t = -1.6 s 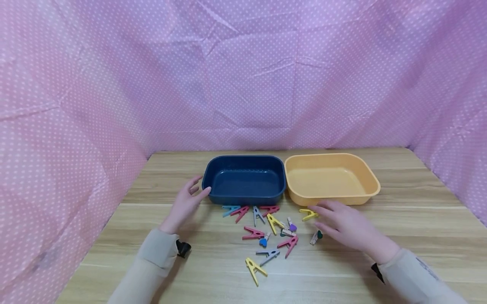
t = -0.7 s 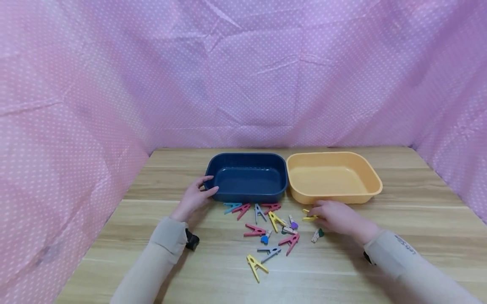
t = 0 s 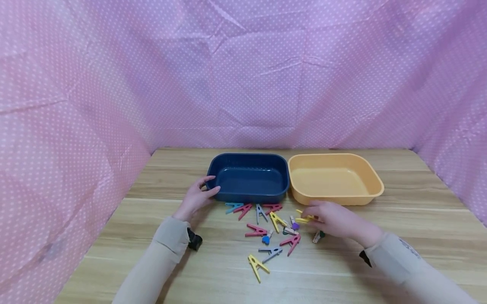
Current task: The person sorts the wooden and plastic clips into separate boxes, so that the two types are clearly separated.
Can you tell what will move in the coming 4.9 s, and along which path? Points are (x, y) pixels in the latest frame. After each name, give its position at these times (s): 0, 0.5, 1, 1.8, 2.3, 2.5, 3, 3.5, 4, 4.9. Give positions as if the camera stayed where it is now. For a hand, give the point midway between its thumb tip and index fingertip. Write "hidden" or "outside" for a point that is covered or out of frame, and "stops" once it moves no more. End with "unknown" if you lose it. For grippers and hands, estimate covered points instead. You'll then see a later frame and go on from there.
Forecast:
yellow plastic clothespin: (305, 217) (283, 187) (271, 174) (267, 185) stops
right hand: (305, 224) (283, 194) (271, 178) (265, 172) (262, 173) (265, 179) (265, 197) (269, 206) (270, 213) (268, 234)

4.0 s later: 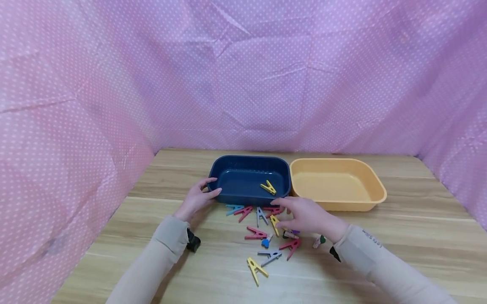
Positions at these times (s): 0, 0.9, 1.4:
yellow plastic clothespin: (275, 224) (275, 224) (279, 236)
right hand: (272, 218) (270, 239) (272, 241)

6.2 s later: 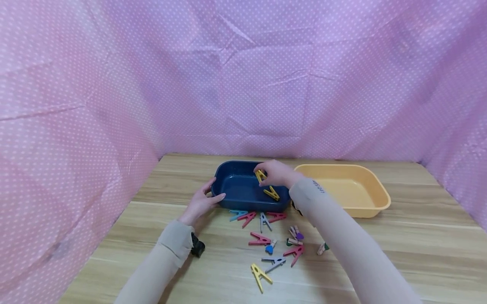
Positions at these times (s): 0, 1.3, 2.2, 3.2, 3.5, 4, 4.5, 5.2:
yellow plastic clothespin: (261, 176) (258, 190) stops
right hand: (255, 179) (254, 189) (265, 210) (273, 228) (272, 229) (269, 230) stops

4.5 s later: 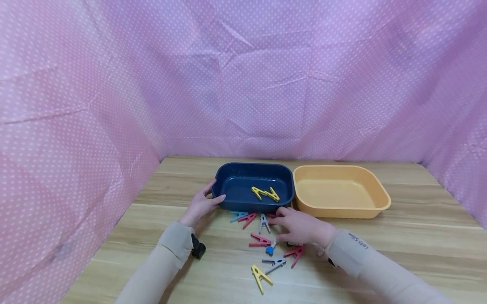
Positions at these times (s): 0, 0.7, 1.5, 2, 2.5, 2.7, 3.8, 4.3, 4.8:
red plastic clothespin: (273, 218) (278, 226) (276, 231) (275, 224) (275, 221) (275, 218) (273, 185) (269, 186) (268, 192)
right hand: (270, 234) (272, 235) (271, 238) (268, 230) (269, 227) (269, 225) (267, 190) (266, 189) (263, 197)

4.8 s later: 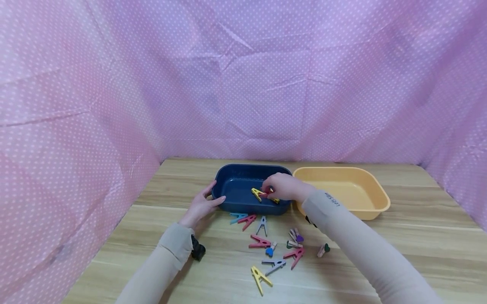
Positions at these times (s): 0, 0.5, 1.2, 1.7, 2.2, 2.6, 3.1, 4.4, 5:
right hand: (263, 198) (265, 195) (269, 201) (283, 208) (298, 217) (307, 225) (305, 240) (297, 265) (296, 265)

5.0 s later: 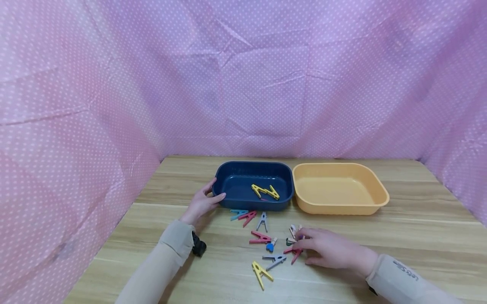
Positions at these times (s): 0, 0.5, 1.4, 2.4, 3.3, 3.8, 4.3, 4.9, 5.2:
red plastic clothespin: (295, 252) (293, 253) (293, 243) (290, 208) (277, 185) (270, 185) (265, 196) stops
right hand: (297, 260) (291, 258) (290, 249) (288, 213) (275, 190) (268, 190) stops

